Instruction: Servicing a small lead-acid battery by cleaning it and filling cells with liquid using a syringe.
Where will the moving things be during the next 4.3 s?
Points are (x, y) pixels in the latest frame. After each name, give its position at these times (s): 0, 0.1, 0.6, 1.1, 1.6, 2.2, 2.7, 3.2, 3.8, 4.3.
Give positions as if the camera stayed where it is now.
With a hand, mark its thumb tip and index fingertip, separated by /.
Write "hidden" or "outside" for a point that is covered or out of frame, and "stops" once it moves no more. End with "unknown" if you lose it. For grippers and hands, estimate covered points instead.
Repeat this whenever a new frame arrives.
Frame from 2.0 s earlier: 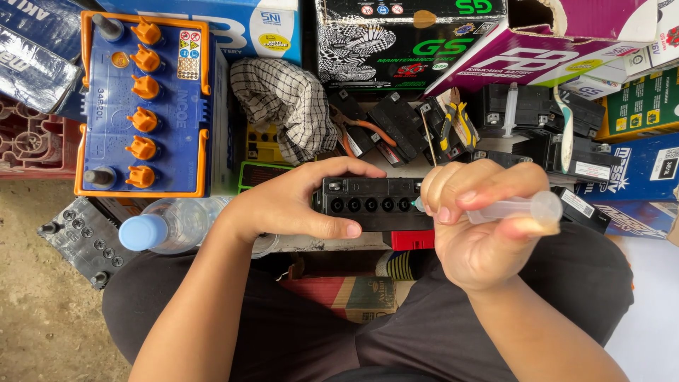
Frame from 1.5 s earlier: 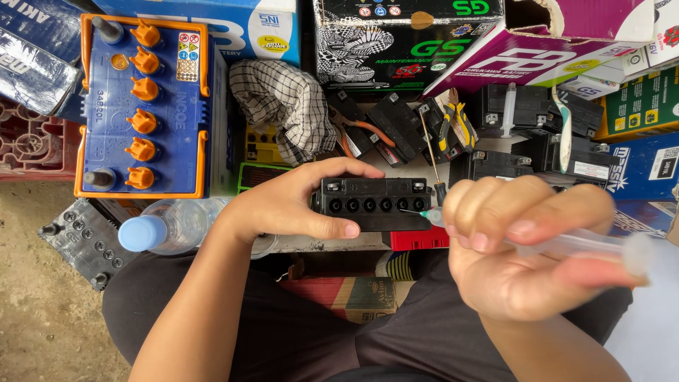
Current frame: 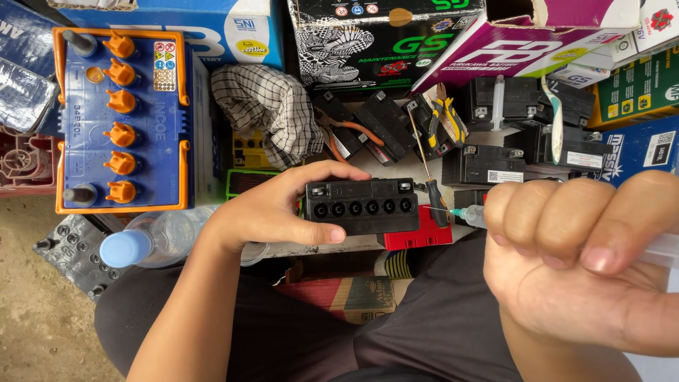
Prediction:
clear syringe with green-hub needle: (584, 236) (584, 235) (567, 238) (560, 246) (509, 246) (465, 244) (461, 242) (440, 228) (439, 223) (434, 209)
right hand: outside/(600, 256) outside/(598, 257) outside/(552, 255) (663, 269)/(559, 262) (557, 266)/(494, 257) (484, 257)/(448, 246) (497, 273)/(442, 249) (448, 239)/(415, 224) (453, 235)/(418, 222) (448, 218)/(415, 207)

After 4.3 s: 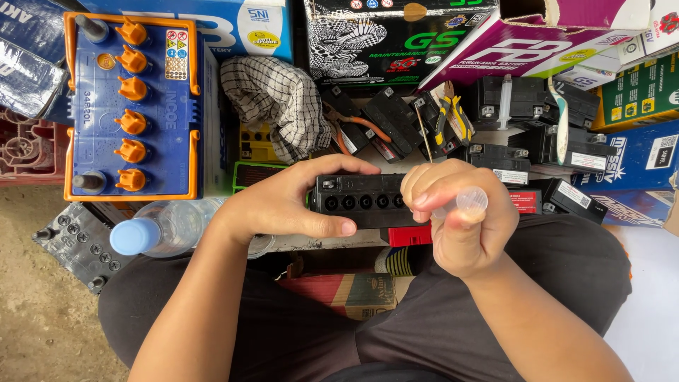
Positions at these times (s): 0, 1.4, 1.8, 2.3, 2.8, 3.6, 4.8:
clear syringe with green-hub needle: (448, 206) (551, 228) (608, 251) outside (646, 183) (459, 113) (421, 129)
right hand: (462, 215)/(428, 204) (635, 254)/(514, 239) outside/(636, 288) outside/(641, 232) (648, 158)/(625, 127) (453, 126)/(480, 91) (410, 201)/(393, 198)

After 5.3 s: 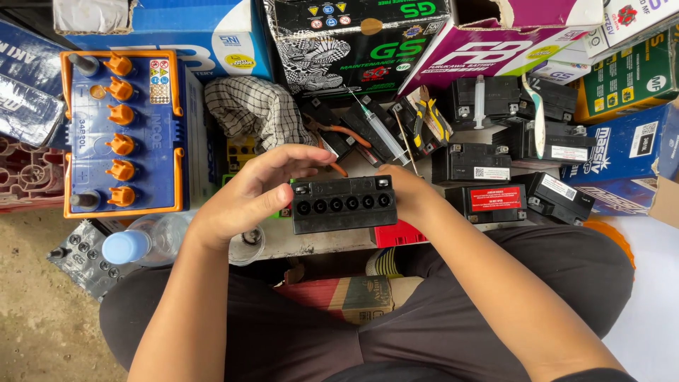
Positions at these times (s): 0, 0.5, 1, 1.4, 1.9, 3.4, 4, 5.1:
small black lead-acid battery: (344, 205) (344, 205) (344, 205) (344, 205) (330, 201) (343, 201) (345, 204) (351, 205)
black battery cell cap strip: hidden hidden hidden (397, 184) (336, 188) (345, 202) (347, 206) (352, 207)
left hand: (291, 195)/(326, 159) (295, 188)/(329, 156) (292, 184)/(321, 151) (297, 183)/(305, 151) (310, 211)/(316, 177) (313, 207)/(314, 193) (323, 214)/(336, 172) (326, 212)/(346, 180)
right hand: (372, 199)/(366, 194) (371, 195)/(376, 195) (397, 181)/(390, 167) (393, 197)/(393, 175) (336, 213)/(314, 201) (361, 215)/(351, 192) (387, 203)/(376, 172) (400, 203)/(386, 177)

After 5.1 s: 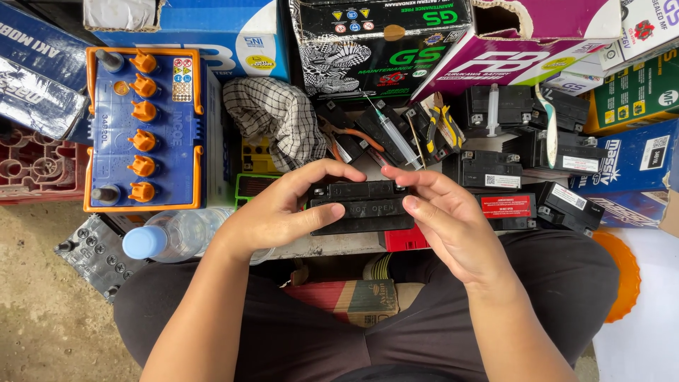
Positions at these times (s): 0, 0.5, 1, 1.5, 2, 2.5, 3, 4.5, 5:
small black lead-acid battery: (362, 207) (361, 206) (360, 205) (355, 204) (354, 204) (351, 203) stops
black battery cell cap strip: (362, 209) (361, 207) (359, 207) (353, 207) (352, 208) (351, 203) stops
left hand: (336, 213)/(356, 181) (336, 212)/(357, 181) (346, 215)/(360, 178) (358, 216)/(347, 157) (357, 216)/(331, 142) (346, 205)/(325, 148) (346, 205)/(324, 153) (336, 201)/(330, 179) (336, 197)/(327, 177)
right hand: (410, 206)/(396, 179) (405, 204)/(388, 170) (391, 201)/(385, 163) (384, 201)/(377, 163) (378, 209)/(369, 176) (376, 205)/(369, 169) (369, 207)/(363, 185) (365, 202)/(372, 173) (369, 197)/(365, 174)

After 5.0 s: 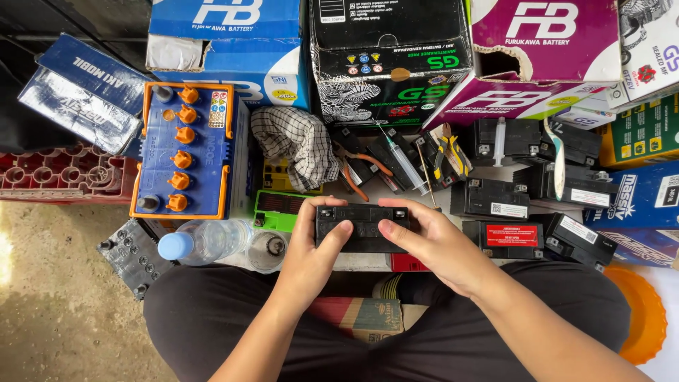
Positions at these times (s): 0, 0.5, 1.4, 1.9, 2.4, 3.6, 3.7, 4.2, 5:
black-and-white checkered cloth: (296, 144) (296, 144) (296, 144) (296, 144) (288, 139) (320, 228) (324, 228) (340, 223) (300, 226)
left hand: (351, 224)/(344, 204) (358, 225)/(343, 203) (339, 222)/(341, 201) (298, 195)/(330, 180) (294, 142)/(295, 122) (323, 257)/(317, 185) (322, 253)/(322, 191) (330, 252)/(331, 196) (327, 245)/(329, 206)
right hand: (382, 226)/(380, 203) (368, 229)/(373, 202) (367, 225)/(376, 198) (368, 225)/(387, 185) (453, 222)/(451, 192) (318, 244)/(308, 207) (329, 249)/(313, 210) (342, 237)/(333, 202) (307, 240)/(295, 207)

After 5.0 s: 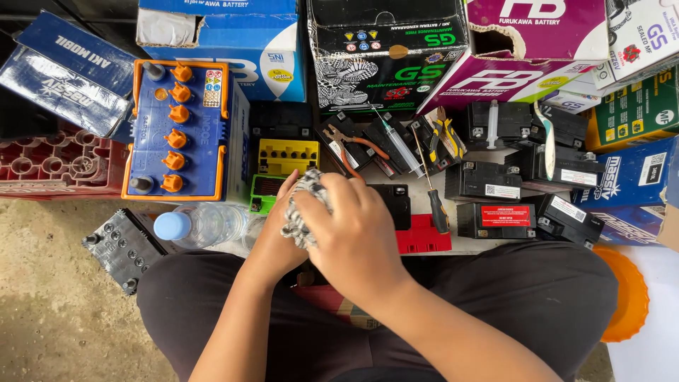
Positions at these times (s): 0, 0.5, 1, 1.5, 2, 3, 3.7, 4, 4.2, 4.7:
black-and-white checkered cloth: (308, 210) (394, 221) (354, 215) (349, 222) (415, 218) (435, 228) (346, 220) (439, 233) (435, 247) (427, 245)
left hand: (332, 231)/(334, 192) (348, 241)/(333, 189) (335, 237)/(333, 186) (342, 234)/(335, 190) (351, 239)/(333, 189) (353, 241)/(334, 185) (335, 239)/(333, 184) (353, 241)/(335, 186) (359, 241)/(339, 183) (359, 211)/(344, 187)
right hand: (314, 225)/(303, 191) (392, 231)/(390, 199) (358, 232)/(348, 194) (355, 234)/(347, 195) (417, 224)/(416, 192) (436, 230)/(435, 203) (347, 238)/(341, 200) (440, 229)/(440, 207) (426, 221)/(430, 213) (398, 211)/(396, 189)

